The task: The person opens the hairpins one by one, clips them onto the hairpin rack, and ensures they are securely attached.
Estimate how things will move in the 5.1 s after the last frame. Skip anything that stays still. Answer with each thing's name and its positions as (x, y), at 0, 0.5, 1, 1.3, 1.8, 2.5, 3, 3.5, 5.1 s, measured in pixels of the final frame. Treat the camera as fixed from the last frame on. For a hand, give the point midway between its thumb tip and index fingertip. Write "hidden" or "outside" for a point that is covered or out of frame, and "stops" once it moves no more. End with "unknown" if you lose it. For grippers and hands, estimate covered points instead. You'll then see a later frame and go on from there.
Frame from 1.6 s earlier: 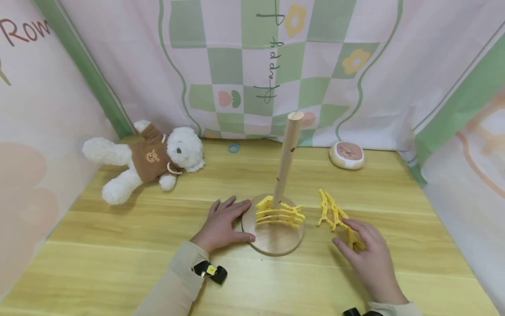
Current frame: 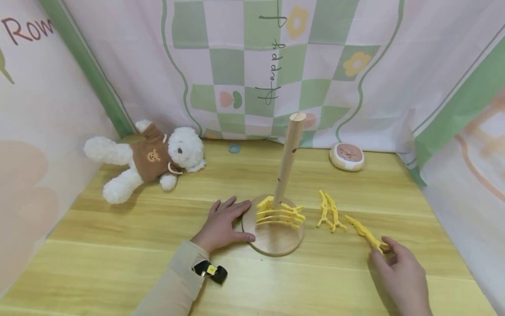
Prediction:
yellow hairpin: (366, 233) (378, 229) (361, 220) (346, 213) (323, 208) (301, 203) (289, 202) (283, 202) (281, 204)
right hand: (389, 244) (393, 239) (380, 231) (366, 228) (348, 225) (327, 215) (314, 210) (309, 207) (306, 205)

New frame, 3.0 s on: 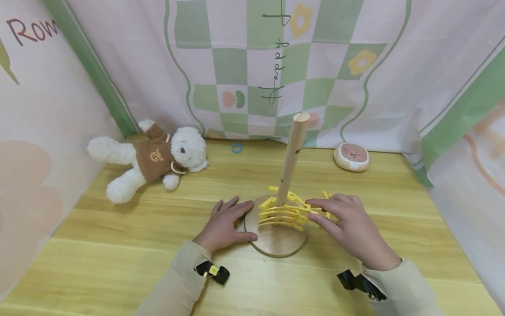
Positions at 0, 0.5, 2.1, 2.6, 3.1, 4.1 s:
right hand: (318, 211) (313, 208) (309, 206) (310, 206) (326, 209) (348, 219)

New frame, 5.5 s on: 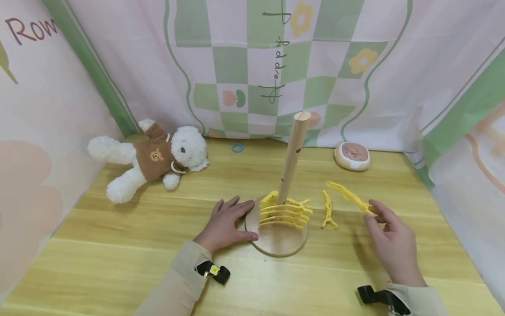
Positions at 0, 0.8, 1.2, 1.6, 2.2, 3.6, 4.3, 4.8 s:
yellow hairpin: (350, 197) (322, 196) (310, 196) (297, 195) (289, 195) stops
right hand: (377, 206) (354, 207) (341, 204) (330, 202) (323, 200) (318, 200) (318, 199) (325, 198)

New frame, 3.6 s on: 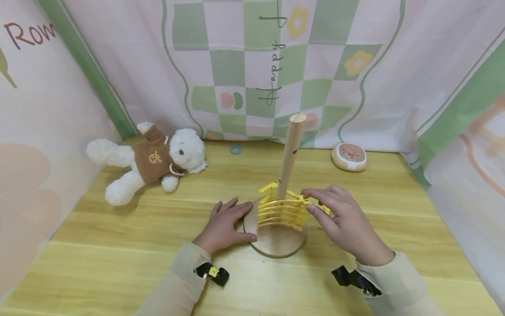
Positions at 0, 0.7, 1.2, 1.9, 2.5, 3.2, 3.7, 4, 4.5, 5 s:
yellow hairpin: (326, 210) (326, 210) (326, 210) (326, 210) (326, 209) (330, 206) (330, 203) (336, 195) (329, 189) (315, 190)
right hand: (315, 200) (315, 199) (322, 198) (342, 206) (337, 222) (351, 217) (356, 209) (366, 203) (363, 201) (346, 204)

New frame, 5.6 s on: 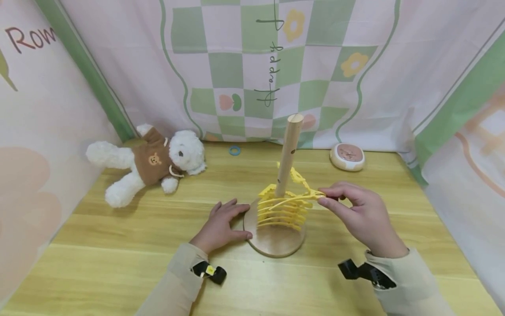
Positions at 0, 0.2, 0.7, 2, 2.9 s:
yellow hairpin: (297, 187) (293, 187) (288, 187) stops
right hand: (330, 198) (325, 198) (320, 195) (318, 193) (318, 190)

